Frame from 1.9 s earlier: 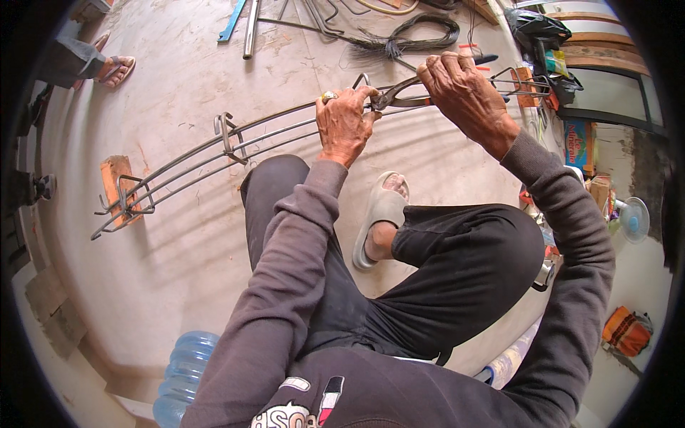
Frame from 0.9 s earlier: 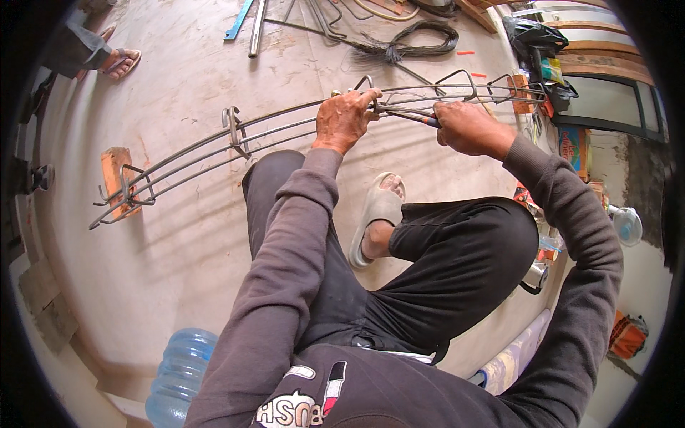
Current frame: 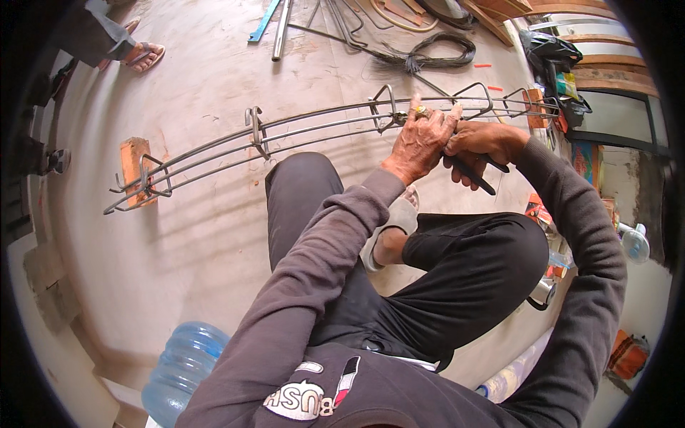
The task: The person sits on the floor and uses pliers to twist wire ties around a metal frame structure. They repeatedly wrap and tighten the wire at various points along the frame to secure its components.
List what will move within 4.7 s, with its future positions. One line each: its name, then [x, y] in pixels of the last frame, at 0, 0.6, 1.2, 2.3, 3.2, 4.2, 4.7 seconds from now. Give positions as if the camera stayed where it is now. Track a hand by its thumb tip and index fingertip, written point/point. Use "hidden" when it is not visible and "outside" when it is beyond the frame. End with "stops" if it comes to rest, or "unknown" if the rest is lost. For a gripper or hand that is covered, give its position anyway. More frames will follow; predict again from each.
long pliers with blue and orange handles: [449, 144] [447, 117] [438, 113] [433, 120] [437, 139] [451, 136] [436, 108]
thin piece of tie wire: hidden hidden [450, 141] [450, 141] [444, 158] [478, 179] [493, 149]
left hand: [445, 138]/[456, 105] [441, 121]/[446, 104] [394, 104]/[386, 113] [394, 101]/[380, 115] [395, 102]/[380, 112] [443, 132]/[451, 118] [395, 136]/[386, 103]
right hand: [447, 149]/[450, 159] [469, 115]/[460, 89] [478, 111]/[465, 107] [478, 127]/[459, 119] [470, 165]/[450, 165] [477, 145]/[471, 112] [471, 100]/[468, 88]

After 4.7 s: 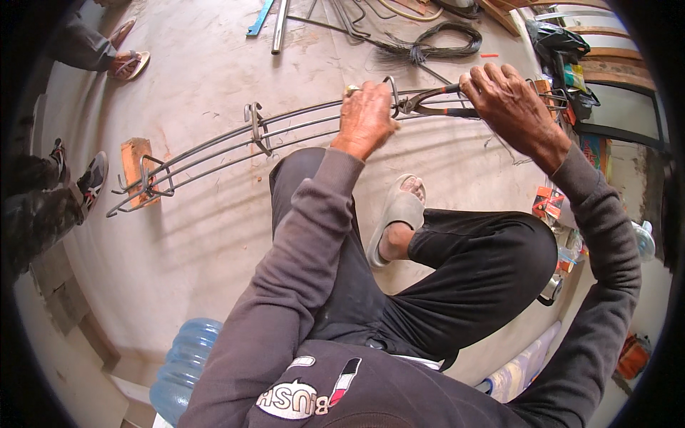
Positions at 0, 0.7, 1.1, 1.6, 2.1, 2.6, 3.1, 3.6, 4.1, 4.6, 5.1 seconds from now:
long pliers with blue and orange handles: [443, 101] [433, 70] [431, 60] [449, 108] [447, 127] [446, 128] [447, 131] [441, 139] [447, 147] [444, 150] [452, 150]
thin piece of tie wire: [503, 147] hidden hidden [493, 141] [486, 175] [483, 176] [478, 180] [470, 167] [477, 168] [475, 173] [499, 162]
left hand: [400, 129]/[391, 95] [401, 119]/[390, 112] [401, 118]/[388, 112] [401, 118]/[387, 112] [399, 117]/[388, 112] [398, 117]/[385, 112] [395, 116]/[388, 114] [393, 117]/[388, 114] [431, 142]/[449, 105] [457, 154]/[478, 131] [463, 151]/[470, 139]
right hand: [480, 92]/[477, 80] [451, 47]/[445, 44] [440, 36]/[440, 33] [493, 108]/[484, 93] [491, 145]/[486, 135] [485, 147]/[484, 138] [483, 151]/[481, 140] [474, 172]/[471, 163] [468, 188]/[463, 176] [469, 193]/[458, 181] [492, 179]/[469, 171]

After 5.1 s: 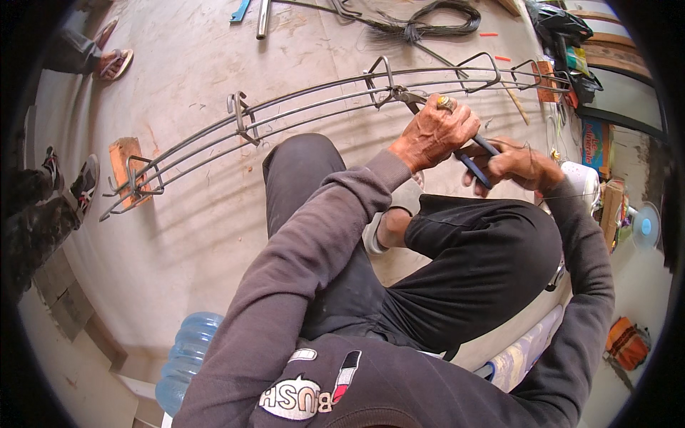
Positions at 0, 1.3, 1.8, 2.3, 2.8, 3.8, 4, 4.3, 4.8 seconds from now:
long pliers with blue and orange handles: [452, 134] [457, 121] [454, 131] [458, 146] [456, 163] [464, 173] [466, 169] [464, 167] [461, 165]
thin piece of tie wire: [503, 150] [508, 187] [508, 169] [513, 183] [440, 138] [477, 116] [455, 126] [429, 142] [452, 151]
left hand: [464, 135]/[471, 123] [464, 122]/[471, 110] [468, 130]/[482, 111] [461, 152]/[475, 130] [457, 181]/[468, 169] [448, 124]/[424, 143] [434, 132]/[409, 137] [429, 149]/[408, 148] [436, 149]/[428, 144]
right hand: [495, 166]/[470, 156] [496, 141]/[492, 129] [494, 165]/[478, 165] [498, 174]/[477, 170] [472, 204]/[456, 190] [459, 206]/[458, 197] [454, 196]/[449, 186] [447, 152]/[442, 132] [464, 175]/[459, 165]

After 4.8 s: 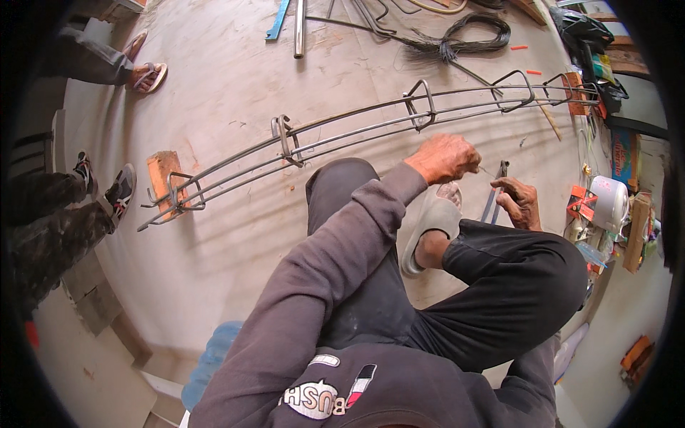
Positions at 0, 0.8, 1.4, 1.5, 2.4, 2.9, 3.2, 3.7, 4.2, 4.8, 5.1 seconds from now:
thin piece of tie wire: [488, 173] [489, 187] [451, 150] [453, 149] [466, 165] [468, 170] [466, 171] [465, 171] [461, 176] [464, 187] [466, 185]
left hand: [473, 173]/[466, 167] [459, 184]/[463, 184] [477, 185]/[474, 183] [477, 183]/[473, 182] [252, 154]/[253, 151] [248, 147]/[248, 146] [253, 149]/[244, 145] [247, 145]/[240, 144] [248, 144]/[237, 143] [240, 150]/[239, 148] [240, 151]/[234, 149]
right hand: [499, 198]/[495, 187] [504, 200]/[503, 189] [491, 190]/[480, 194] [491, 186]/[481, 191] [484, 194]/[476, 195] [487, 200]/[477, 199] [485, 201]/[477, 200] [483, 201]/[476, 200] [480, 205]/[471, 205] [482, 218]/[474, 216] [486, 218]/[477, 207]

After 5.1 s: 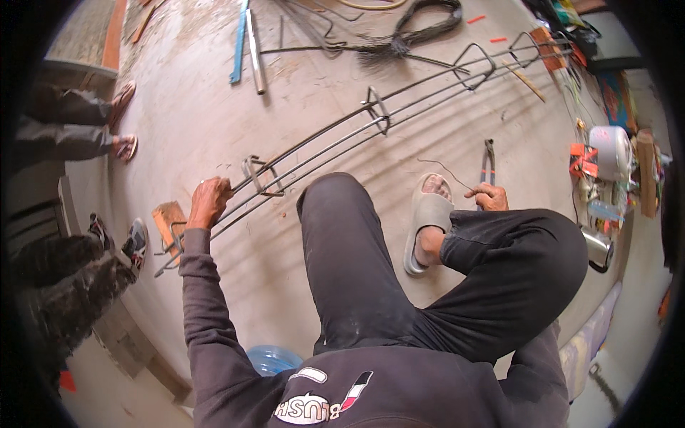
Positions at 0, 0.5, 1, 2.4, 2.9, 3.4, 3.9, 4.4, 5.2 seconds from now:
long steel rebar frame: [370, 114] [375, 123] [375, 123] [421, 97] [421, 93] [408, 96] stops
thin piece of tie wire: [452, 174] [523, 168] [525, 166] [490, 205] [490, 207] [504, 203] [482, 143] [481, 110] [483, 101]
left hand: [230, 192]/[225, 191] [216, 167]/[215, 165] [399, 109]/[392, 108] [487, 60]/[468, 71] [484, 63]/[466, 67] [486, 64]/[469, 70] [487, 64]/[468, 70] stops
right hand: [479, 203]/[468, 194] [524, 213]/[515, 207] [520, 199]/[513, 195] [489, 225]/[489, 230] [490, 228]/[487, 231] [500, 228]/[496, 228] [501, 164]/[497, 167] [493, 127]/[493, 132] [494, 121]/[488, 114]

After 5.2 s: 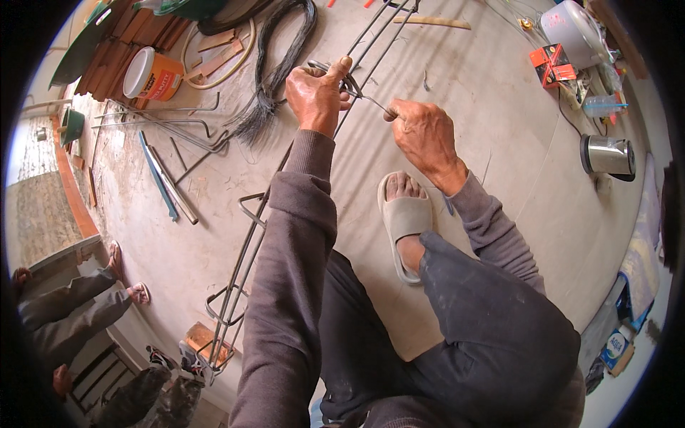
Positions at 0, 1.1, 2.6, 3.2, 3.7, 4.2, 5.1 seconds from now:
thin piece of tie wire: [377, 104] [344, 76] [366, 95] [360, 84] [346, 55] stops
left hand: [349, 59]/[332, 78] [333, 68]/[336, 76] [350, 67]/[333, 83] [352, 71]/[340, 78] [350, 73]/[337, 84] [348, 83]/[344, 70] [334, 74]/[328, 78]
right hand: [403, 118]/[392, 114] [347, 78]/[357, 72] [377, 102]/[382, 103] [370, 84]/[377, 85] [351, 36]/[363, 36] [347, 37]/[351, 39] [358, 40]/[358, 39]

